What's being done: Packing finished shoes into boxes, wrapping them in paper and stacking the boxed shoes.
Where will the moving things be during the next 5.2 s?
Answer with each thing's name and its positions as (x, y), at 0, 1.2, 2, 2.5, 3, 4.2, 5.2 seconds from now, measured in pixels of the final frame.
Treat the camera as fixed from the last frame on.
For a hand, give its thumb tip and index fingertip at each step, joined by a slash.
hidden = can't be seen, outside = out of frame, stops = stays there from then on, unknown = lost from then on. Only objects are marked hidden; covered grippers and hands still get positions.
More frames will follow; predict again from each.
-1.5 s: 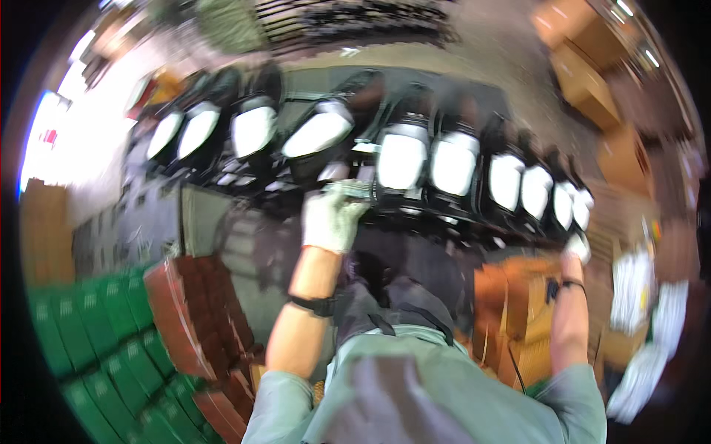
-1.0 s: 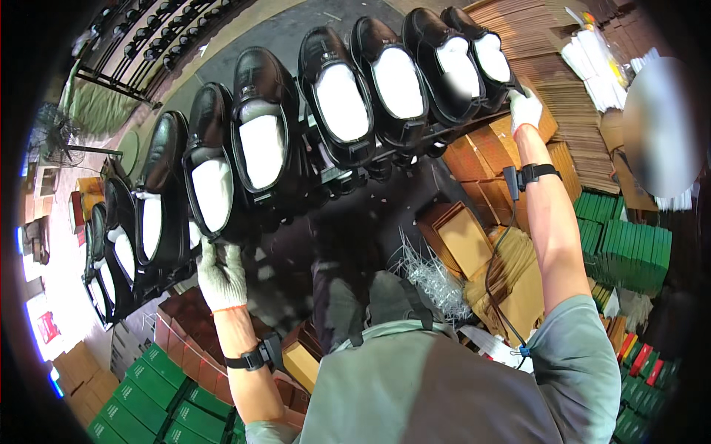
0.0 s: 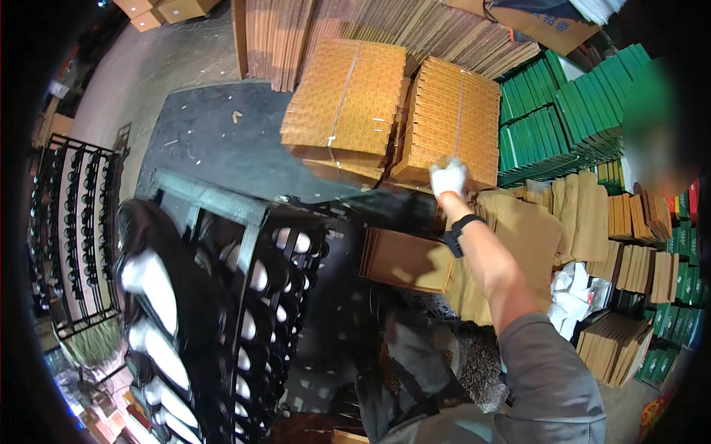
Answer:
bundle of orange box lids: (344, 102) (344, 102) (333, 110) (323, 125) (338, 120) (415, 276) (420, 279)
white plastic strap: (344, 98) (344, 98) (338, 106) (336, 116) (363, 105) (418, 283) (381, 282)
orange patterned box lid: (347, 94) (347, 94) (334, 103) (323, 117) (347, 100) (421, 272) (427, 276)
left hand: (170, 282)/(172, 286) (329, 407)/(326, 403) (348, 419)/(347, 417) (349, 430)/(342, 428) (360, 350)/(347, 335) (328, 292)/(342, 279) (362, 226)/(355, 222)
right hand: (433, 163)/(448, 159) (378, 158)/(386, 150) (336, 114)/(345, 115) (329, 114)/(335, 115) (360, 41)/(368, 47) (413, 326)/(406, 326) (443, 279)/(451, 247)

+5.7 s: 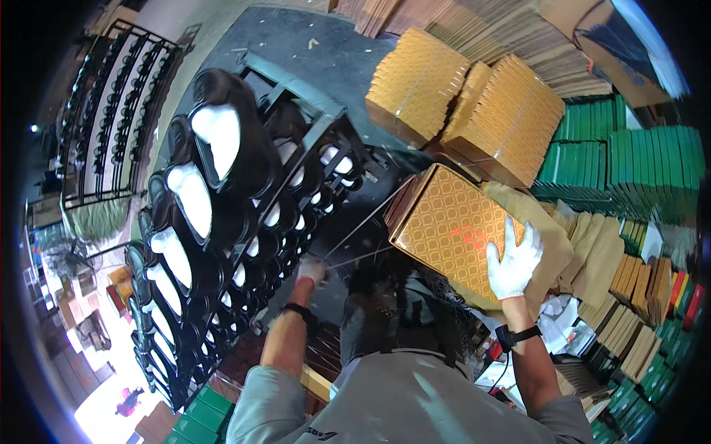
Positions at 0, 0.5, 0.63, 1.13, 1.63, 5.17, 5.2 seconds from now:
bundle of orange box lids: (450, 233) (445, 232) (445, 231) (423, 232) (408, 243) stops
white plastic strap: (361, 239) (320, 256) (325, 283) (300, 337) (303, 327) hidden hidden
orange patterned box lid: (459, 231) (475, 244) (468, 241) (437, 233) (431, 247) stops
brown shoe box: hidden hidden hidden hidden (286, 380) (345, 332) (346, 330)
brown wrapping paper sheet: (544, 244) (544, 244) (544, 244) (544, 244) (544, 244) (502, 261) (502, 262)
left hand: (323, 263)/(327, 266) (276, 294)/(277, 289) (274, 331)/(275, 327) (334, 357)/(338, 353) (257, 360)/(256, 354) (332, 348)/(333, 345) (335, 346)/(336, 343)
right hand: (491, 246)/(509, 218) (500, 256)/(514, 230) (501, 252)/(515, 226) (468, 247)/(475, 217) (369, 306)/(367, 305) (479, 281)/(485, 277) (478, 280)/(484, 276)

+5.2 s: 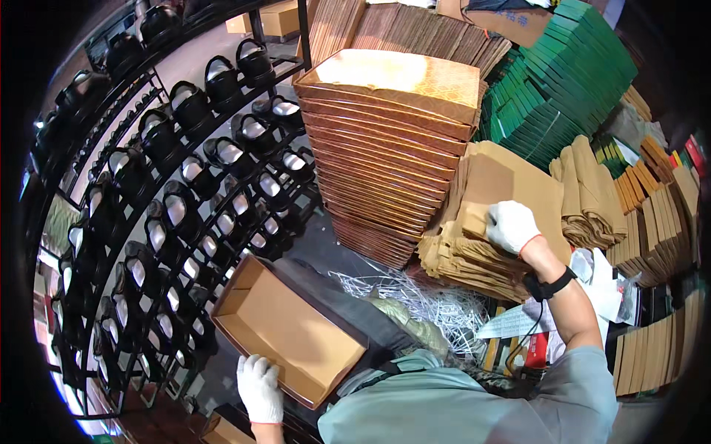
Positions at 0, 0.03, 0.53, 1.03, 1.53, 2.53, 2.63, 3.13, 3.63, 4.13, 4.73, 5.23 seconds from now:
brown shoe box: (289, 331) (291, 330) (197, 293) (197, 293) (197, 293) (197, 293) (197, 293) (197, 293) (197, 293) (197, 293) (197, 293) (251, 341)
brown wrapping paper sheet: (511, 194) (511, 196) (502, 200) (317, 296) (267, 316) (277, 270) (273, 274) (268, 332) (242, 347) (274, 317) (307, 309) (293, 333)
black leather loafer: hidden hidden hidden outside outside outside outside (289, 5) (290, 271) (285, 220) (275, 227) (302, 303)
black leather loafer: hidden hidden hidden outside (212, 1) (217, 1) outside (232, 29) (275, 338) (275, 338) hidden hidden
left hand: (271, 380)/(272, 372) (276, 380)/(279, 372) (363, 352)/(352, 308) (259, 324)/(264, 319) (242, 360)/(258, 368) (250, 353)/(257, 355) (250, 355)/(258, 358) (234, 365)/(240, 361) (249, 357)/(254, 351) (326, 329)/(309, 302) (333, 323)/(318, 300) (356, 356)/(332, 332)
right hand: (494, 222)/(499, 217) (492, 222)/(497, 218) (496, 200)/(494, 204) (223, 4)/outside outside (207, 2)/outside outside outside (335, 309)/(330, 292) (302, 187)/(302, 126) (273, 186)/(233, 140) (267, 315)/(241, 305)

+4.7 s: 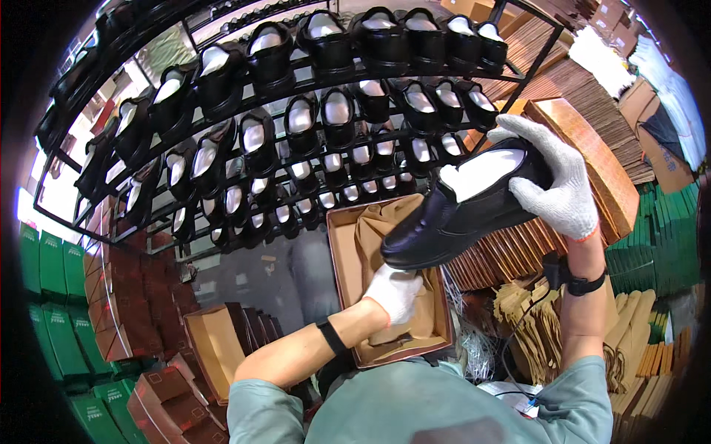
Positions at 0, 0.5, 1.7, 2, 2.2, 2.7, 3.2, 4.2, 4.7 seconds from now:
orange patterned box lid: (600, 161) (600, 161) (609, 147) (413, 293) (410, 283) (407, 288) (414, 304) (613, 121) outside
brown shoe box: (389, 283) (393, 289) (385, 284) (373, 305) (405, 291) (405, 295) (406, 308) (603, 130) outside
brown wrapping paper sheet: (394, 277) (374, 291) (368, 286) (366, 336) hidden hidden hidden hidden hidden
black leather loafer: (467, 205) (410, 274) (410, 274) hidden hidden hidden hidden hidden hidden
left hand: (411, 304)/(414, 277) (418, 346)/(416, 315) (361, 332)/(331, 302) (358, 344)/(343, 306) (393, 363)/(356, 312) (357, 224)/(359, 207) (364, 252)/(351, 225) (550, 190)/(498, 64) outside
right hand: (520, 185)/(505, 118) (386, 267)/(360, 240) (654, 160)/(640, 155) (484, 325)/(490, 308) (438, 346)/(447, 316) (438, 246)/(447, 198) (444, 261)/(440, 219) (586, 217)/(575, 188) outside

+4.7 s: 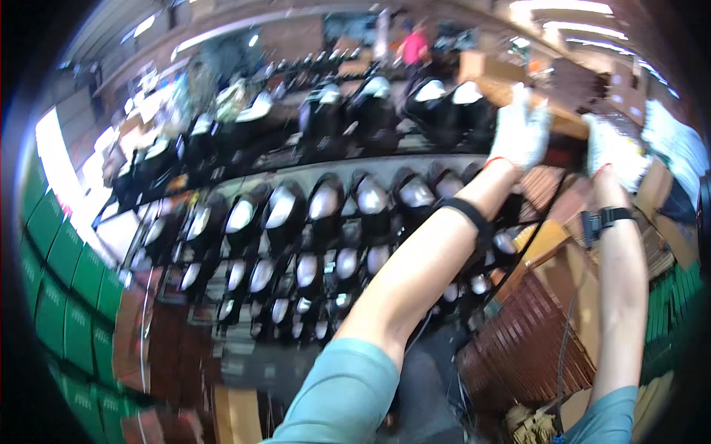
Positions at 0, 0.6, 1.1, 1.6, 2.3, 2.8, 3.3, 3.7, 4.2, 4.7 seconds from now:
orange patterned box lid: (539, 105) hidden hidden (560, 113) (560, 113) (560, 113) (560, 113) hidden hidden hidden
brown shoe box: (544, 133) hidden hidden (561, 142) (561, 142) (561, 142) (561, 142) (561, 142) (561, 142) hidden
brown shoe box: (239, 416) (233, 399) (390, 403) stops
brown wrapping paper sheet: (594, 430) (594, 430) (595, 406) (546, 420) (394, 381) (390, 384) (391, 382) (385, 393) (371, 394) (364, 415)
black leather loafer: (472, 113) (472, 113) (472, 113) (472, 113) (497, 108) (490, 111) (490, 108) (503, 115) (467, 371) (406, 379)
black leather loafer: (431, 111) (431, 111) (431, 111) (431, 111) (461, 102) (451, 105) (451, 105) (467, 102) (441, 373) (389, 407)
left hand: (569, 122)/(556, 105) (256, 400)/(247, 392) (333, 413)/(342, 413) (490, 436)/(492, 412) (337, 386)/(339, 383) (341, 388)/(343, 393) (342, 386)/(346, 389) (334, 386)/(340, 383) (316, 377)/(324, 372) (348, 389)/(357, 390)
right hand: (608, 120)/(619, 120) (594, 397)/(601, 391) (574, 423)/(575, 423) (511, 389)/(502, 390) (435, 92)/(438, 97) (430, 90)/(439, 91) (432, 95)/(446, 90) (480, 100)/(488, 109) (477, 424)/(473, 386) (402, 443)/(419, 409)

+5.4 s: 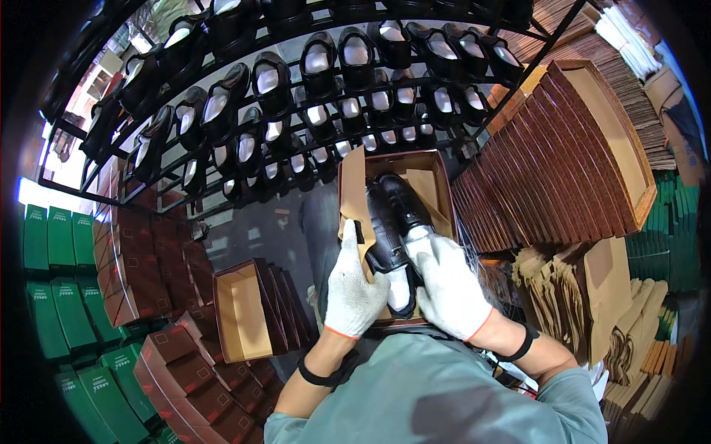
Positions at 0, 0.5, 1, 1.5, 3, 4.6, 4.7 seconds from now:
brown wrapping paper sheet: (358, 216) (350, 237) (426, 259) (429, 237) (380, 222) (371, 241) (371, 241)
black leather loafer: (409, 222) (410, 221) (456, 214) (476, 174) (479, 195) (419, 236) (419, 236)
black leather loafer: (387, 250) (379, 253) (366, 251) (399, 249) (427, 266) hidden hidden
left hand: (377, 273)/(348, 223) (354, 285)/(352, 241) (342, 284)/(336, 238) (391, 278)/(386, 230) (381, 281)/(393, 240) (402, 334)/(402, 324) (403, 333)/(402, 324)
right hand: (428, 282)/(421, 247) (420, 272)/(409, 240) (503, 222)/(512, 190) (534, 207)/(515, 186) (504, 218)/(485, 203) (602, 151)/(614, 136) (606, 155)/(617, 149)

